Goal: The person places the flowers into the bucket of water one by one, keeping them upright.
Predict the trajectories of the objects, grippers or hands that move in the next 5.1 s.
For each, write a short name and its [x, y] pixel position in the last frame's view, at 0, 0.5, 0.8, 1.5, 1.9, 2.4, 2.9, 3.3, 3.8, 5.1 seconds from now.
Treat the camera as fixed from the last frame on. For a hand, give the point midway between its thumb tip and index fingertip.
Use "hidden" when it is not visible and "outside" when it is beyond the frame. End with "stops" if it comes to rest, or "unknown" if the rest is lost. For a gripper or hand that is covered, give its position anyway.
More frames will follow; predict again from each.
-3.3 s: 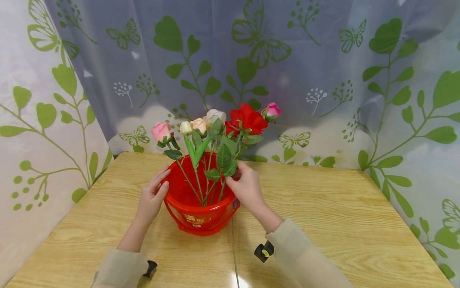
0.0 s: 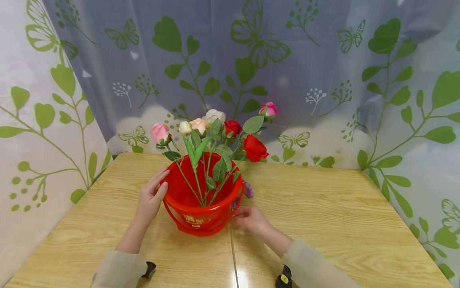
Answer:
purple iris with long stem: [231, 232] [232, 230] [232, 230] [240, 224] [248, 220] [262, 209] [270, 197] [275, 185] [277, 161] [257, 112]
right hand: [235, 215] [232, 215] [230, 216] [241, 209] [250, 205] [262, 196] [270, 183] [272, 175] [272, 161] [248, 120]

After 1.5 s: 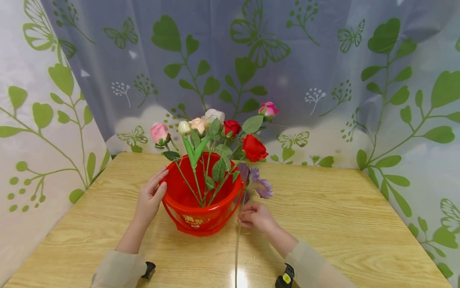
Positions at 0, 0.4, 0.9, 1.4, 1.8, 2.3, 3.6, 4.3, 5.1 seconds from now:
purple iris with long stem: [239, 224] [248, 220] [261, 208] [269, 197] [274, 185] [277, 161] [256, 112] [231, 141] [215, 155]
right hand: [240, 209] [249, 205] [262, 196] [269, 183] [272, 175] [271, 161] [248, 119] [226, 150] [214, 168]

